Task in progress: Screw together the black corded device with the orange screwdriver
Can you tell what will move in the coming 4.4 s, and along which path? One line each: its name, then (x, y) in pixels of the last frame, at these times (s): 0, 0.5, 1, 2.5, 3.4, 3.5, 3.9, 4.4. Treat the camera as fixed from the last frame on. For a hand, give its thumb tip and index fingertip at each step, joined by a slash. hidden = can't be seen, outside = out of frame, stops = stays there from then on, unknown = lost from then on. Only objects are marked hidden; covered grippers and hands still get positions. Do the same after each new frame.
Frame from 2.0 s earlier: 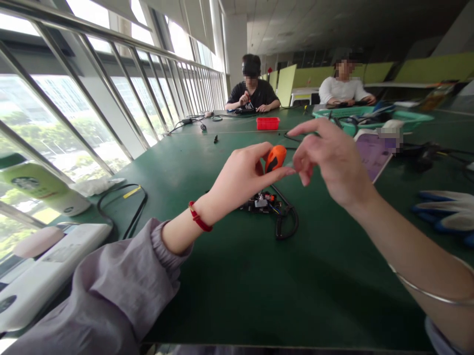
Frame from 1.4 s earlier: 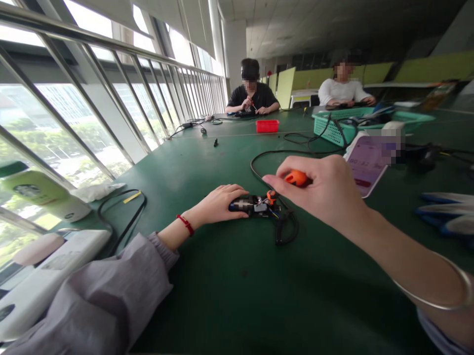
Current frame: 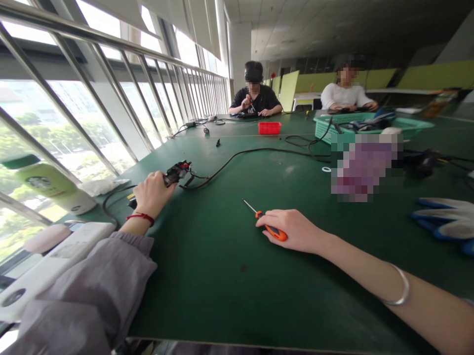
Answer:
orange-handled screwdriver: (267, 224) (267, 224) (288, 191) (285, 190) (283, 190) (279, 190) (266, 187) (266, 188)
black corded device: (163, 180) (169, 183) (217, 188) (255, 192) (255, 192) (253, 191) (243, 188) (243, 188)
left hand: (179, 180)/(166, 182) (179, 183)/(173, 178) (223, 191)/(222, 182) (193, 184)/(194, 185) (257, 211)/(258, 212) (253, 204)/(256, 204) (249, 191)/(253, 191) (248, 192)/(252, 192)
right hand: (267, 233)/(259, 230) (267, 233)/(258, 230) (281, 202)/(277, 193) (276, 208)/(278, 195) (276, 207)/(276, 194) (271, 206)/(272, 194) (259, 202)/(259, 190) (260, 203)/(259, 190)

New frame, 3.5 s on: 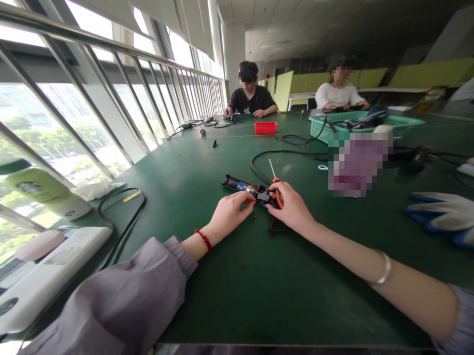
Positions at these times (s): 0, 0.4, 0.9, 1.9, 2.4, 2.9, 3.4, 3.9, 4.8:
orange-handled screwdriver: (276, 188) (263, 186) (263, 187) (263, 188) (262, 188) (262, 188) (262, 188) (263, 189) (281, 167)
black corded device: (250, 190) (241, 188) (240, 188) (240, 189) (239, 187) (239, 188) stops
left hand: (251, 203)/(253, 203) (246, 190)/(251, 190) (246, 192)/(250, 191) (241, 218)/(240, 219) (253, 195)/(254, 195) (254, 199)/(255, 197) (255, 200)/(256, 198) (250, 196)/(251, 190) (247, 199)/(240, 187)
right hand: (269, 205)/(269, 193) (257, 201)/(257, 190) (257, 202)/(256, 190) (257, 202)/(256, 191) (257, 202)/(256, 190) (257, 202)/(256, 191) (257, 203)/(256, 190) (261, 201)/(260, 182) (280, 165)/(285, 165)

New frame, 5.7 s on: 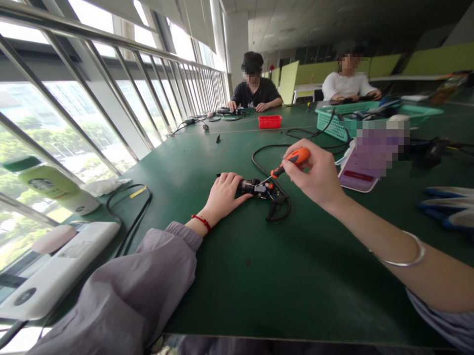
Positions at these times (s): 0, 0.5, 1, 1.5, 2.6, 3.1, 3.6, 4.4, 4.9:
orange-handled screwdriver: (286, 165) (286, 164) (286, 168) (289, 171) (287, 175) (285, 172) (281, 165) (282, 165) (283, 168)
right hand: (285, 163)/(288, 163) (285, 167)/(282, 153) (277, 167)/(282, 152) (277, 166)/(281, 163) (272, 172)/(281, 155) (275, 170)/(278, 160) (276, 172)/(282, 143) (277, 173)/(281, 146) (274, 174)/(284, 140)

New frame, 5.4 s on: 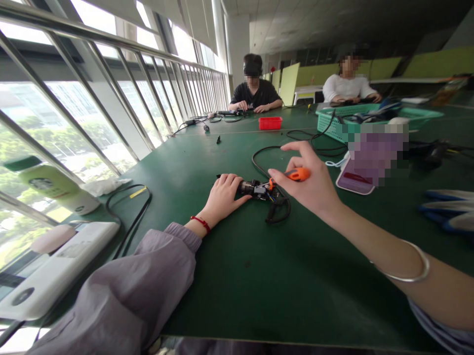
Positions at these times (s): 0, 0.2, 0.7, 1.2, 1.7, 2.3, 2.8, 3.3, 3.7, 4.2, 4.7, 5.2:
orange-handled screwdriver: (286, 177) (283, 168) (276, 174) (286, 172) (287, 177) (282, 167) (286, 177) (288, 177) (296, 177) stops
right hand: (272, 173)/(279, 158) (276, 176)/(277, 155) (271, 181)/(279, 149) (275, 174)/(285, 149) (274, 173)/(281, 159) (277, 175)/(285, 149) (273, 178)/(284, 147) (276, 173)/(279, 162) (290, 173)/(295, 180) (286, 175)/(291, 181) (285, 177)/(290, 183) (288, 174)/(294, 181)

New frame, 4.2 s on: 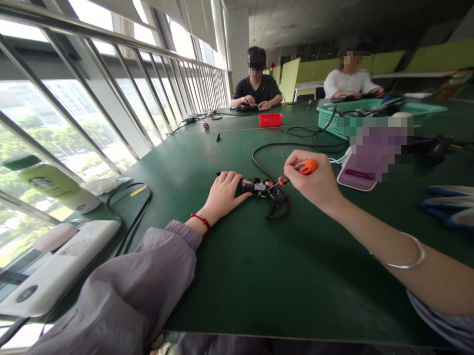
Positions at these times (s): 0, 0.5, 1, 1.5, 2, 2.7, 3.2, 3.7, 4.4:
orange-handled screwdriver: (295, 174) (292, 175) (295, 175) (288, 172) (294, 176) (309, 181) (313, 191) stops
right hand: (287, 172)/(291, 178) (286, 174)/(290, 180) (289, 171)/(294, 178) (279, 171)/(290, 146) (284, 170)/(292, 151) (306, 185)/(315, 161) (313, 180)/(310, 180) (306, 192)/(310, 175) (308, 186)/(308, 189)

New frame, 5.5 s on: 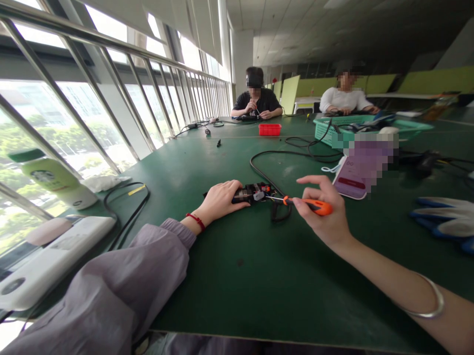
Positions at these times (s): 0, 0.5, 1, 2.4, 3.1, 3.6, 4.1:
orange-handled screwdriver: (299, 203) (301, 200) (298, 192) (291, 209) (277, 220) (277, 221) (291, 193)
black corded device: (241, 193) (241, 194) (241, 194) (237, 193) (164, 178) (168, 175) (247, 192)
left hand: (249, 204)/(240, 191) (249, 204)/(241, 191) (250, 204)/(244, 189) (244, 199)/(239, 190) (176, 177)/(168, 172) (177, 175)/(173, 168) (248, 198)/(245, 187)
right hand: (293, 200)/(298, 187) (297, 196)/(298, 190) (296, 198)/(303, 180) (283, 215)/(279, 209) (275, 231)/(266, 227) (275, 232)/(267, 227) (282, 201)/(283, 190)

